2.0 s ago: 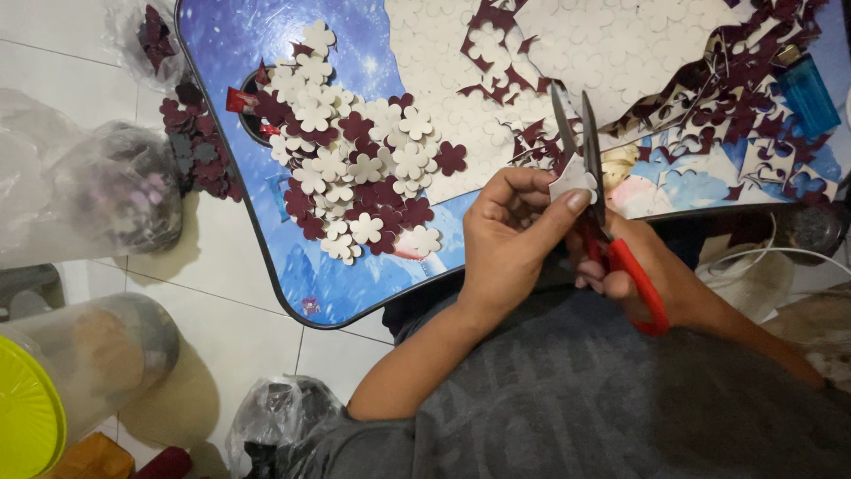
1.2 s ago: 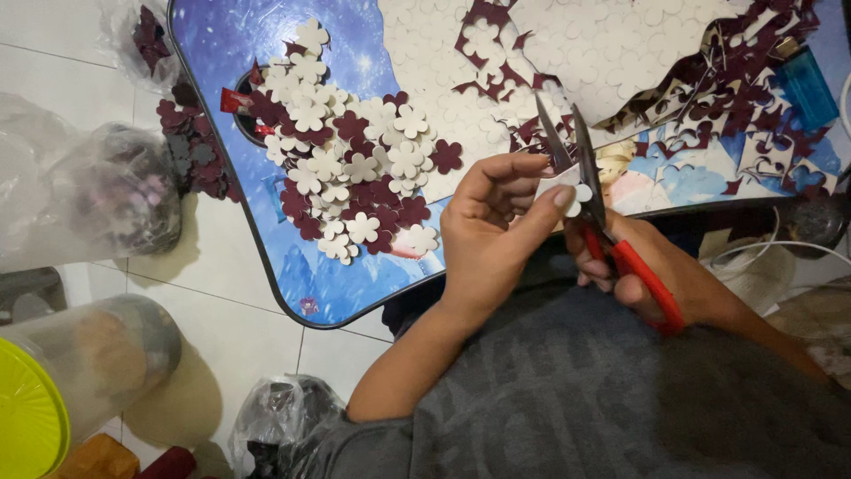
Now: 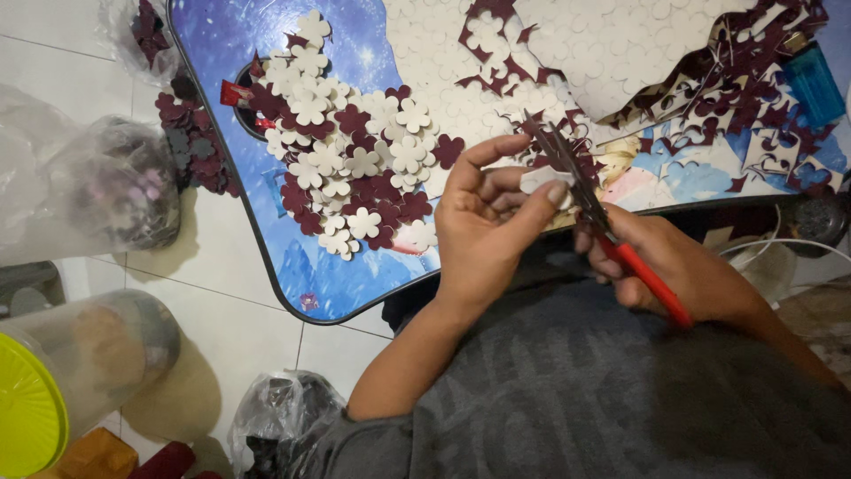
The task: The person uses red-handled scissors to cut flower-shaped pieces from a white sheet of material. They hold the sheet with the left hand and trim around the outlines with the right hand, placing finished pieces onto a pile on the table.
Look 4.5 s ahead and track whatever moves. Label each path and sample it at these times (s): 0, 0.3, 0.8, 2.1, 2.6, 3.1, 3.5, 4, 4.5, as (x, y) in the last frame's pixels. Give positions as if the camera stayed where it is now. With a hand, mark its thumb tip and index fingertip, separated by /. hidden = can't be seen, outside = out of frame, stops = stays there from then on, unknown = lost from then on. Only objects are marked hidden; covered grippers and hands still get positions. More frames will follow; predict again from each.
small white flower cutout: (547, 185) (548, 190) (540, 183) (538, 186) (533, 184) (558, 184) (573, 187) (566, 184) (570, 197)
left hand: (552, 192)/(524, 144) (555, 201)/(527, 144) (537, 195)/(505, 140) (535, 196)/(495, 130) (525, 189)/(489, 130) (550, 197)/(529, 160) (570, 202)/(553, 170) (565, 195)/(550, 165) (569, 201)/(557, 173)
right hand: (619, 291)/(576, 236) (624, 292)/(574, 240) (630, 294)/(602, 264) (627, 300)/(607, 267) (616, 307)/(611, 267) (632, 287)/(581, 252) (646, 287)/(579, 252) (633, 287)/(591, 259) (640, 290)/(567, 231)

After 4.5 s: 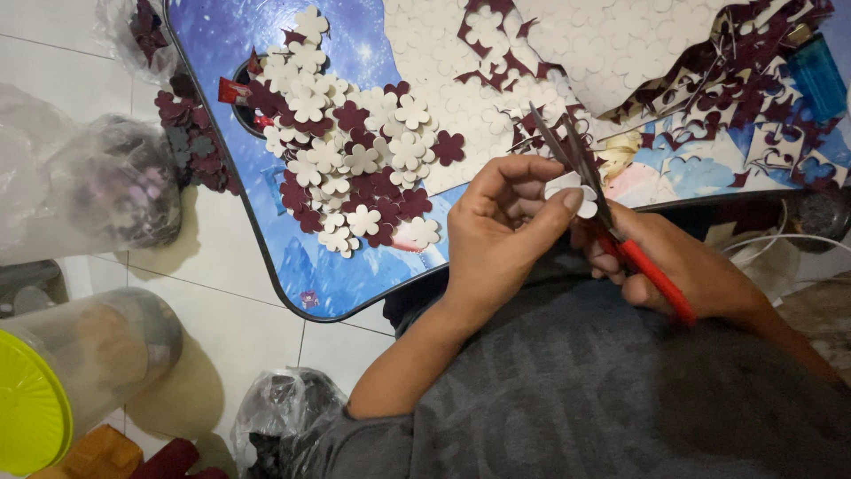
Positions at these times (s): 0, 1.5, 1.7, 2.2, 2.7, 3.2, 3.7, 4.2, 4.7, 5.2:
small white flower cutout: (570, 194) (558, 198) (553, 196) (543, 192) (526, 186) (515, 168) (544, 178) (576, 170) (574, 172) (565, 178)
left hand: (569, 199)/(557, 170) (555, 200)/(548, 171) (549, 198)/(537, 166) (539, 196)/(512, 149) (522, 187)/(488, 137) (509, 175)/(497, 139) (540, 186)/(534, 157) (566, 185)/(557, 159) stops
right hand: (640, 288)/(567, 229) (625, 291)/(583, 243) (625, 293)/(601, 257) (628, 293)/(610, 264) (622, 297)/(617, 265) (630, 280)/(592, 241) (638, 302)/(577, 230) (650, 299)/(578, 226) (645, 305)/(585, 232) (654, 302)/(603, 252)

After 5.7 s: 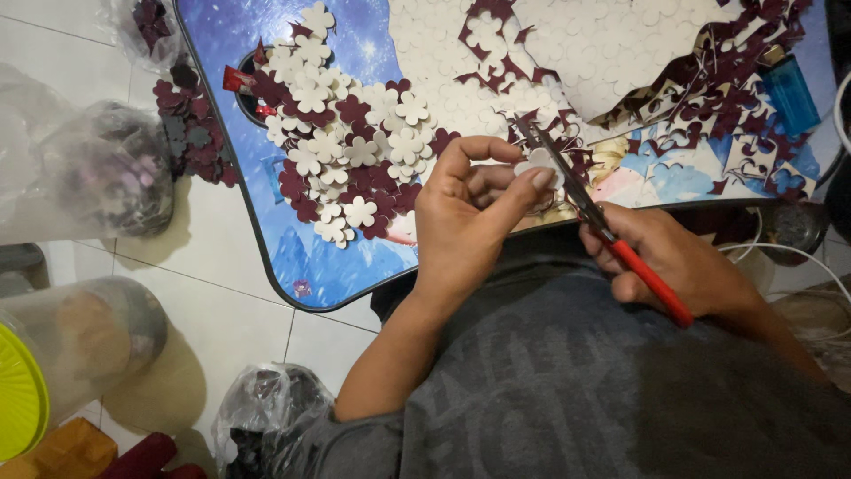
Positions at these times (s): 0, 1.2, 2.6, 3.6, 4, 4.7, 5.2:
red-handled scissors: (598, 222) (592, 226) (604, 212) (607, 220) (605, 222) (598, 226) (610, 203)
small white flower cutout: (537, 173) (536, 182) (582, 179) (576, 195) (566, 195) (547, 192) (522, 174)
left hand: (535, 177)/(516, 153) (537, 183)/(513, 146) (571, 186)/(562, 167) (565, 196)/(562, 170) (552, 194)/(548, 163) (533, 185)/(519, 149) (505, 176)/(488, 141)
right hand: (624, 288)/(598, 259) (614, 297)/(590, 258) (624, 279)/(577, 234) (642, 279)/(581, 245) (627, 291)/(590, 250) (630, 286)/(602, 262) (618, 263)/(606, 245)

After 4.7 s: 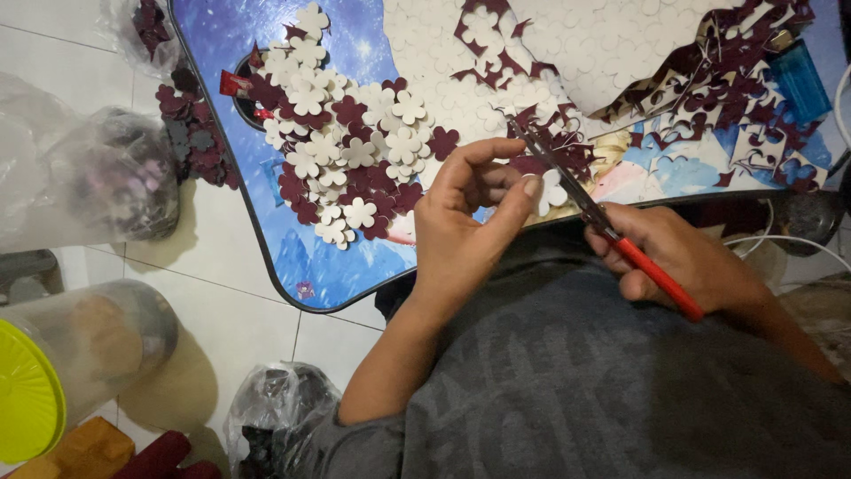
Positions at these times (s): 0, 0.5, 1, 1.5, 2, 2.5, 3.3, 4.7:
red-handled scissors: (601, 222) (613, 199) (587, 231) (586, 226) (588, 223) (589, 222) (644, 148) (608, 188)
small white flower cutout: (548, 190) (523, 172) (466, 167) (517, 180) (529, 186) (529, 186) (499, 177) hidden
left hand: (533, 184)/(519, 147) (505, 174)/(487, 139) (458, 164)/(427, 125) (502, 177)/(480, 137) (513, 183)/(493, 140) (513, 184)/(491, 141) (431, 166)/(458, 137) (451, 125)/(419, 87)
right hand: (634, 284)/(606, 259) (621, 260)/(610, 241) (611, 294)/(588, 263) (613, 286)/(580, 260) (600, 287)/(584, 251) (590, 280)/(598, 253) (694, 163)/(623, 207) (632, 225)/(599, 231)

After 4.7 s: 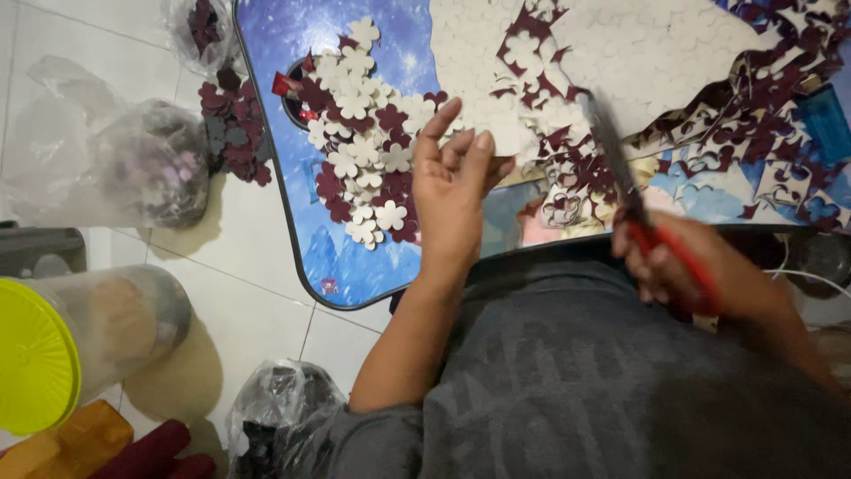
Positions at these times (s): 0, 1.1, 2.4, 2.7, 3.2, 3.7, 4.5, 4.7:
red-handled scissors: (636, 210) (620, 224) (623, 234) (621, 238) (618, 246) (618, 252) (619, 232) (620, 227)
small white square of sheet material: hidden (575, 176) (580, 188) (570, 192) (559, 201) (557, 200) (597, 193) (601, 190)
left hand: (491, 138)/(462, 102) (567, 194)/(547, 146) (567, 203)/(544, 151) (558, 203)/(529, 146) (550, 205)/(519, 148) (544, 202)/(515, 148) (594, 209)/(580, 185) (596, 207)/(584, 192)
right hand: (659, 247)/(623, 253) (640, 277)/(590, 247) (654, 291)/(598, 262) (649, 297)/(609, 272) (644, 301)/(624, 287) (637, 309)/(629, 289) (662, 287)/(572, 239) (661, 289)/(584, 228)

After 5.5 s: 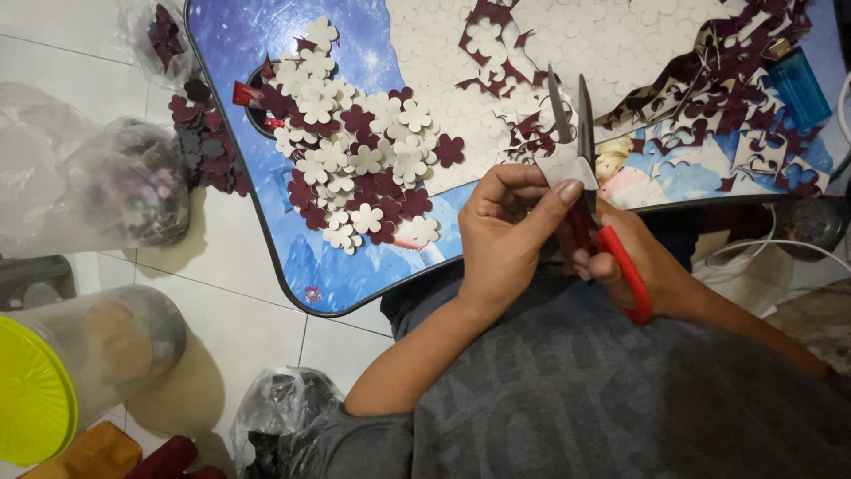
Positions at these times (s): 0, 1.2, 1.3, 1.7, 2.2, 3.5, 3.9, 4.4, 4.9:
red-handled scissors: (586, 208) (594, 214) (593, 214) (591, 215) (589, 215) (591, 225) (591, 221) (592, 225) (590, 229)
small white square of sheet material: (565, 169) (561, 180) (555, 181) (542, 182) (529, 175) (533, 185) (531, 167) (536, 179) (532, 184)
left hand: (564, 191)/(549, 182) (549, 185)/(532, 145) (544, 184)/(526, 144) (530, 181)/(509, 144) (509, 169)/(487, 133) (529, 192)/(493, 134) (522, 186)/(479, 133) (534, 190)/(498, 133) (525, 190)/(484, 129)
right hand: (611, 267)/(557, 230) (634, 271)/(572, 247) (634, 270)/(575, 248) (630, 270)/(586, 257) (621, 273)/(585, 256) (625, 285)/(585, 259) (613, 281)/(585, 258) (620, 280)/(576, 251) (620, 287)/(594, 263)

